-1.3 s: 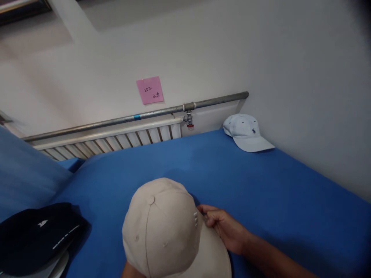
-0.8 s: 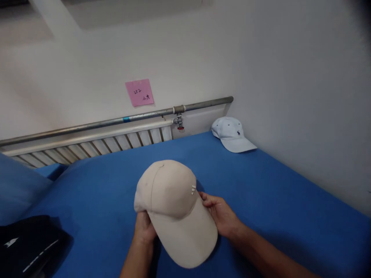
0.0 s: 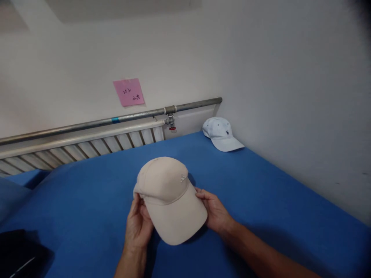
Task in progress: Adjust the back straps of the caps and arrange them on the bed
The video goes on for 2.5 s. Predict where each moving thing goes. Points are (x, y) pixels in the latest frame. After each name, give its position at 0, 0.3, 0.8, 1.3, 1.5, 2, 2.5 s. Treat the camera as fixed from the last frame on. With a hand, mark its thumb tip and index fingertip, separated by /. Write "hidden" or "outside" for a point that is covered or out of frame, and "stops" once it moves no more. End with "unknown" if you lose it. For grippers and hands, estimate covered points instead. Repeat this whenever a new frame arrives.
beige baseball cap: (169, 198) (161, 202) (153, 190) (188, 143) (192, 135) (196, 142) (197, 144)
left hand: (140, 196)/(140, 188) (132, 196)/(134, 191) (128, 196)/(129, 189) (152, 192)/(159, 190) (156, 190)/(160, 191) (162, 193)/(163, 192) (163, 195)/(164, 192)
right hand: (194, 195)/(187, 186) (189, 198)/(182, 190) (186, 200)/(184, 198) (202, 155)/(205, 155) (203, 148)/(205, 147) (209, 152)/(210, 153) (210, 154)/(210, 158)

